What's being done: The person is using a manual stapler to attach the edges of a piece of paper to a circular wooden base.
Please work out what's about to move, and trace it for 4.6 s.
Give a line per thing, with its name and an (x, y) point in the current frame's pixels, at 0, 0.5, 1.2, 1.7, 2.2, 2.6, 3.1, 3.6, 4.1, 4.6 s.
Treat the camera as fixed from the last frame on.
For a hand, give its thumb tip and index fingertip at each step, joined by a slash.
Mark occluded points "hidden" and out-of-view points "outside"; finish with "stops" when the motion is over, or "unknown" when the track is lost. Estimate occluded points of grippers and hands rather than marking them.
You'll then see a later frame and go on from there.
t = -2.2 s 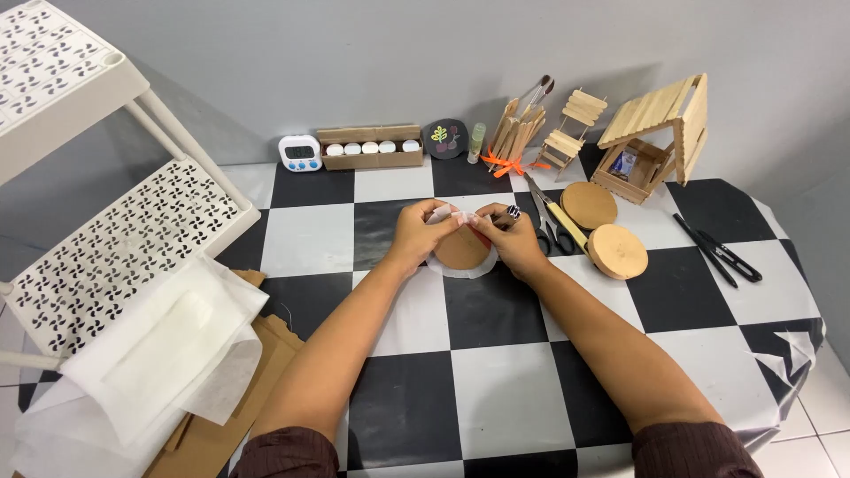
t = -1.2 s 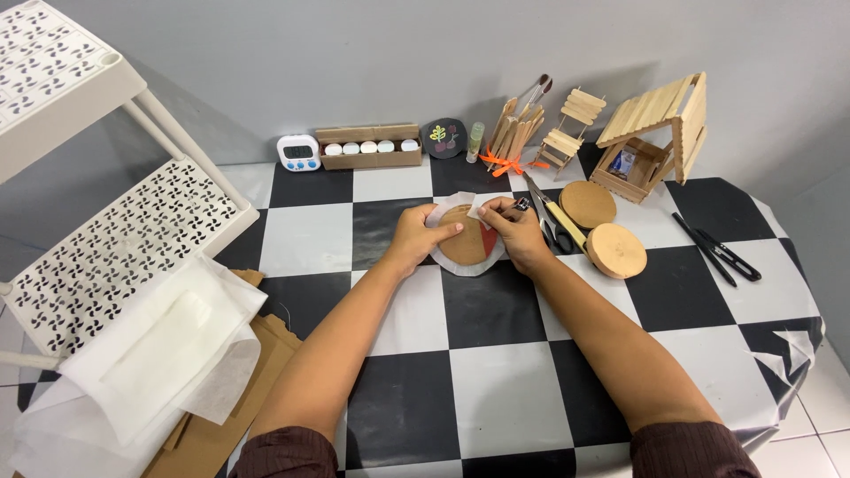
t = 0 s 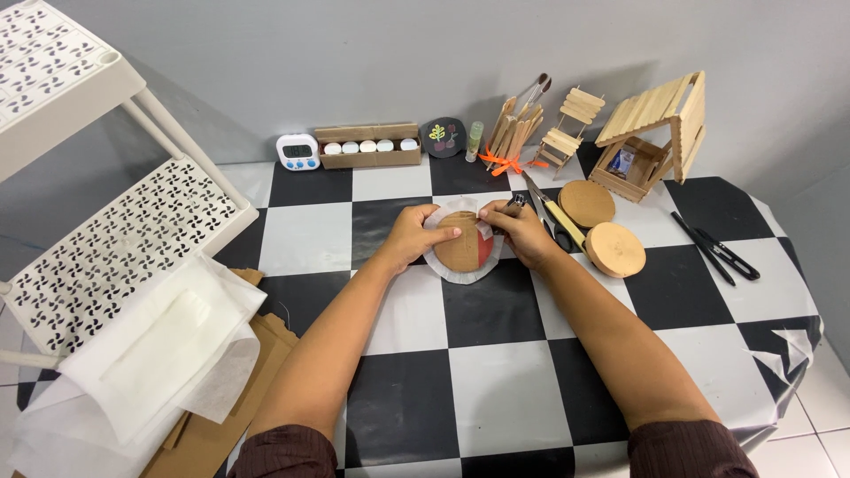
left hand: (462, 236)/(455, 223) (463, 234)/(460, 213) (465, 231)/(458, 218) (464, 233)/(457, 219) (458, 239)/(466, 208) (458, 238)/(467, 212) (459, 237)/(469, 216) stops

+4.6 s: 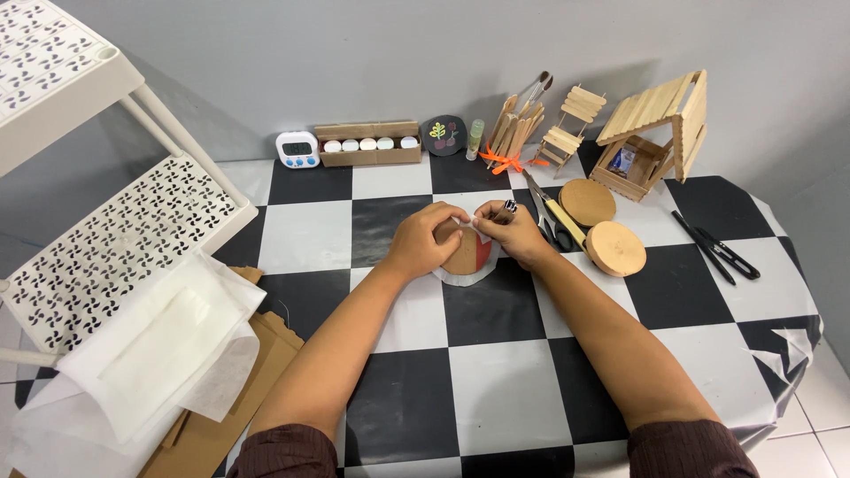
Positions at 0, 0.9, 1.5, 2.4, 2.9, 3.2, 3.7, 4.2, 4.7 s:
cardboard disc wrapped in white paper: (466, 250) (462, 244) (462, 245) (463, 250) (462, 251) (461, 250) (462, 249) (458, 234) (456, 236)
left hand: (460, 234)/(468, 219) (455, 226)/(449, 201) (455, 226)/(449, 202) (462, 227)/(467, 212) (466, 229)/(459, 215) (463, 228)/(445, 208) (465, 226)/(443, 205) (470, 222)/(454, 200) (472, 225)/(454, 202)
right hand: (472, 222)/(472, 220) (492, 220)/(503, 190) (497, 198)/(499, 191) (470, 224)/(472, 222) (471, 223)/(472, 222) (472, 222)/(473, 221) (470, 220)/(469, 219) (478, 209)/(479, 210) (470, 211)/(472, 211)

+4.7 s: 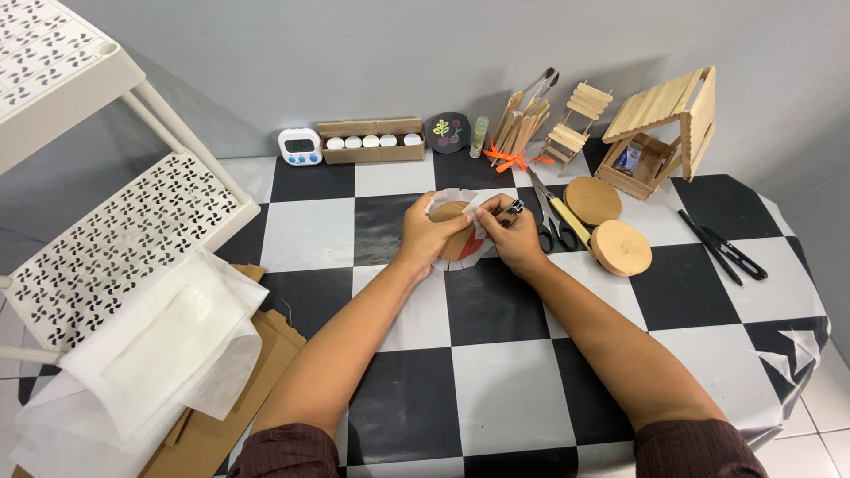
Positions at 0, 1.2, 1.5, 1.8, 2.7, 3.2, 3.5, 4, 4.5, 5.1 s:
metal and orange stapler: (510, 212) (504, 183) (502, 185) (499, 188) (498, 188) (499, 186) (501, 185) (514, 197) (506, 196) (504, 197)
right hand: (474, 207)/(476, 208) (491, 200)/(511, 159) (487, 202)/(512, 158) (484, 204)/(508, 159) (484, 205)/(499, 170) (486, 203)/(500, 174) (487, 199)/(504, 168) (498, 190)/(506, 187) (480, 212)/(492, 198) (476, 215)/(488, 199)

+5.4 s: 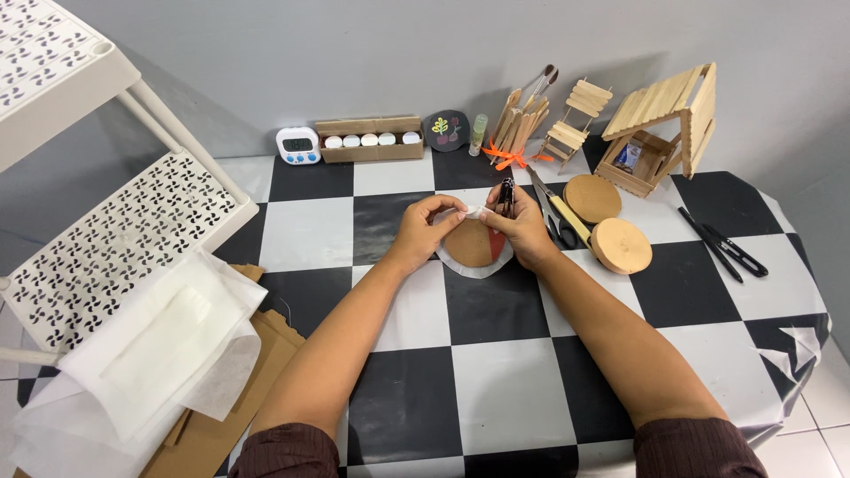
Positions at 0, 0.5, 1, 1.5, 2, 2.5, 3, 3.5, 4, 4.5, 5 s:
left hand: (468, 216)/(468, 207) (468, 219)/(471, 215) (469, 225)/(474, 221) (469, 225)/(475, 225) (467, 226)/(475, 216) (465, 226)/(462, 198) (465, 227)/(466, 208) (464, 225)/(469, 212) (465, 224)/(470, 219) stops

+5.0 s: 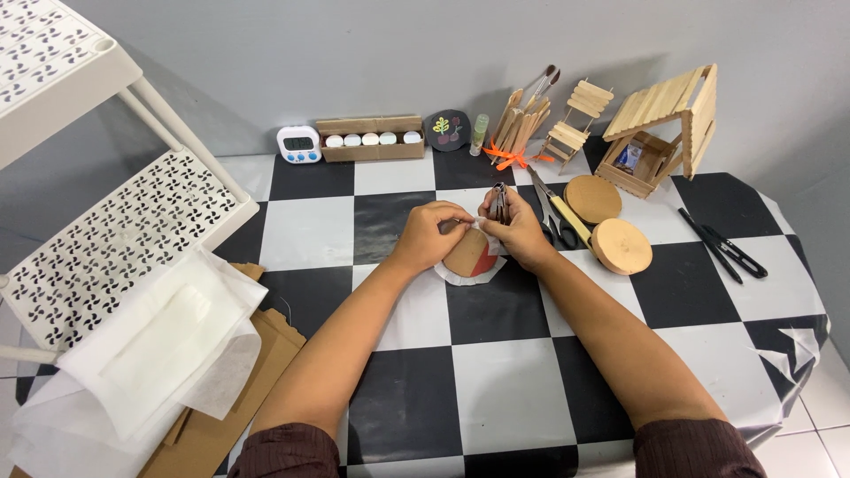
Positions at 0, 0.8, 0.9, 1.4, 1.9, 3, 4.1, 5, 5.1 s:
metal and orange stapler: (499, 203) (501, 204) (500, 203) (504, 200) (507, 199) (513, 191) (495, 190) stops
left hand: (467, 224)/(473, 219) (470, 227)/(462, 198) (469, 226)/(460, 195) (469, 219)/(453, 190) (476, 224)/(454, 188) (471, 227)/(455, 193) stops
right hand: (476, 224)/(482, 206) (469, 221)/(484, 205) (468, 219)/(484, 204) (474, 218)/(488, 202) (473, 213)/(488, 200) (519, 175)/(511, 173) (481, 212)/(494, 181) (488, 194)/(489, 182) (486, 195)/(487, 182)

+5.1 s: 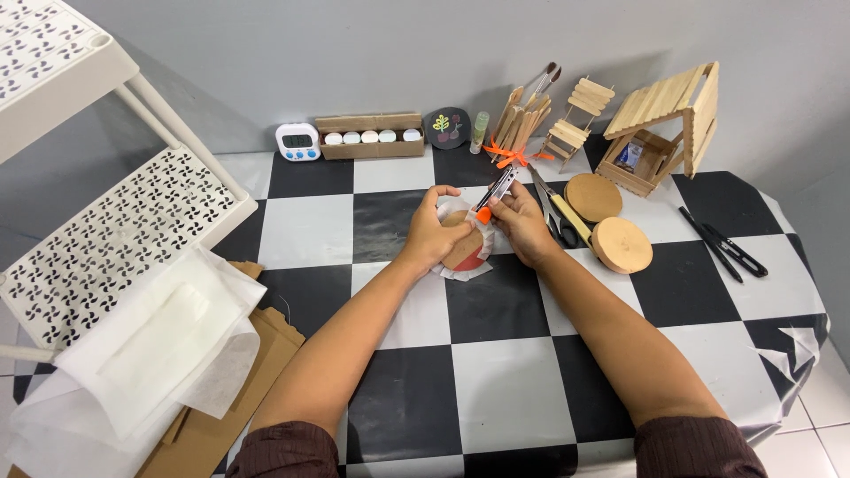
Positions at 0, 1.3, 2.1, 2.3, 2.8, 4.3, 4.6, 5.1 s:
left hand: (475, 228)/(458, 197) (474, 227)/(457, 197) (476, 228)/(464, 202) (472, 215)/(472, 202) (470, 218)/(475, 210) (462, 209)/(461, 202) (466, 213)/(465, 205) (467, 219)/(473, 213)
right hand: (486, 195)/(487, 182) (504, 189)/(501, 180) (476, 212)/(487, 199) (475, 214)/(486, 200) stops

